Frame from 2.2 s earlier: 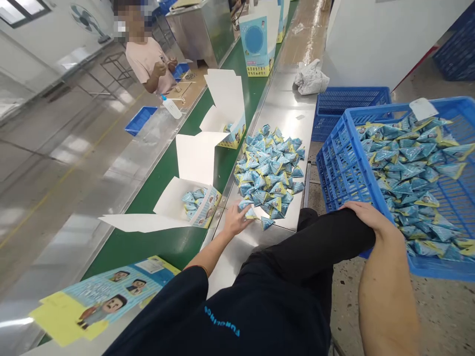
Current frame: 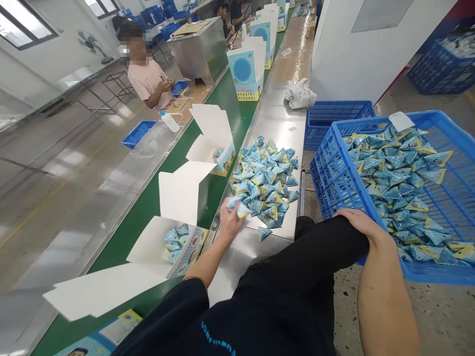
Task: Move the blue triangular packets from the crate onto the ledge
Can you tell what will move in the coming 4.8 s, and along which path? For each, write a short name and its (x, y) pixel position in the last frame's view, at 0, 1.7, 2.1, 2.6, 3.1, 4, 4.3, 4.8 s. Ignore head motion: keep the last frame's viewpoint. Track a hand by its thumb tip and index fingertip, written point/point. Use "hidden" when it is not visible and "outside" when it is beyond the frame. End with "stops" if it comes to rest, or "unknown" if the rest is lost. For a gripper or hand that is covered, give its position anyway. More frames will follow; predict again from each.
bunch of blue triangular packets: (238, 206) (209, 169) hidden hidden hidden hidden hidden hidden
bunch of blue triangular packets: (264, 233) (264, 233) (264, 233) (240, 225) (258, 234) (265, 235) (263, 231) (244, 223)
left hand: (246, 215)/(240, 204) (215, 172)/(204, 167) (245, 216)/(243, 207) (236, 230)/(237, 224) (255, 243)/(256, 227) (263, 243)/(265, 233) (262, 239)/(263, 230) (241, 214)/(243, 219)

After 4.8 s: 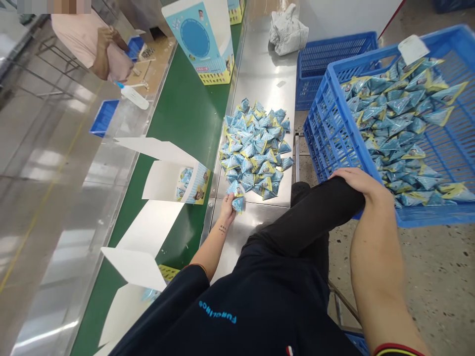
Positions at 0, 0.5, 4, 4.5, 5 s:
bunch of blue triangular packets: (237, 199) (234, 194) (260, 185) (266, 189) (287, 221)
left hand: (233, 191)/(238, 195) (234, 184)/(240, 187) (258, 180)/(255, 178) (262, 188)/(262, 184) (287, 221)/(288, 220)

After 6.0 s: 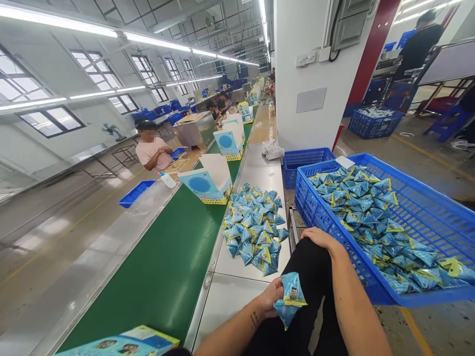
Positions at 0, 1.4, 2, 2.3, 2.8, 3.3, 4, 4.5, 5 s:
bunch of blue triangular packets: (290, 299) hidden (283, 293) (281, 291) (280, 290) (285, 292) (284, 292) (285, 293) (293, 294)
right hand: (304, 235)/(302, 242) (301, 236)/(298, 239) (299, 237)/(297, 238) stops

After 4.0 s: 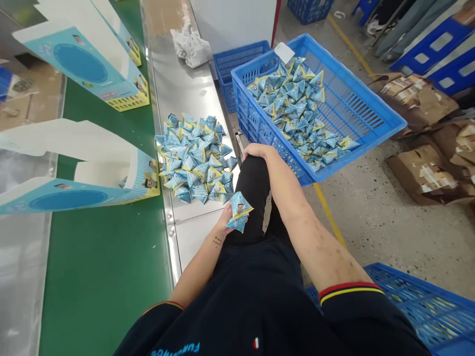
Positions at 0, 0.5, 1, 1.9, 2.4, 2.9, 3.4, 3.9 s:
bunch of blue triangular packets: (239, 212) (239, 212) (246, 210) (109, 202) hidden hidden hidden hidden
left hand: (233, 199)/(239, 203) (237, 202)/(241, 205) (237, 212)/(243, 204) (83, 203)/(100, 193) (233, 202)/(231, 199) (212, 191)/(197, 181) (213, 195)/(201, 186) (208, 197)/(204, 194)

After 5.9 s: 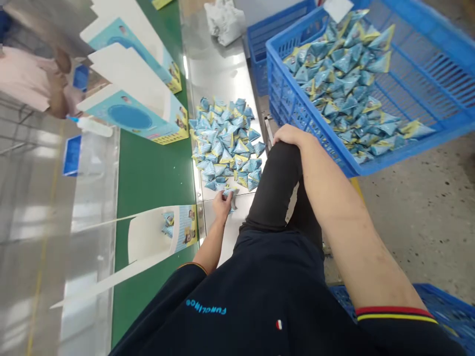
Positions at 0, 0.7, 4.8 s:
bunch of blue triangular packets: (231, 196) (235, 206) (228, 204)
left hand: (232, 193)/(229, 193) (237, 204)/(233, 204) (236, 206)/(227, 199)

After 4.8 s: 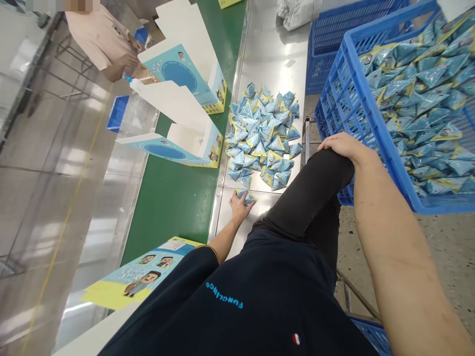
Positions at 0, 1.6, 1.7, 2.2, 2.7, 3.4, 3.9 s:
bunch of blue triangular packets: (245, 180) (241, 177) (242, 177) (241, 185) (244, 199) (237, 191) (243, 189)
left hand: (254, 201)/(247, 192) (239, 173)/(232, 166) (247, 182)/(237, 171) (247, 191)/(242, 184) (251, 207)/(245, 195) (248, 199)/(243, 191) (249, 192)/(244, 184)

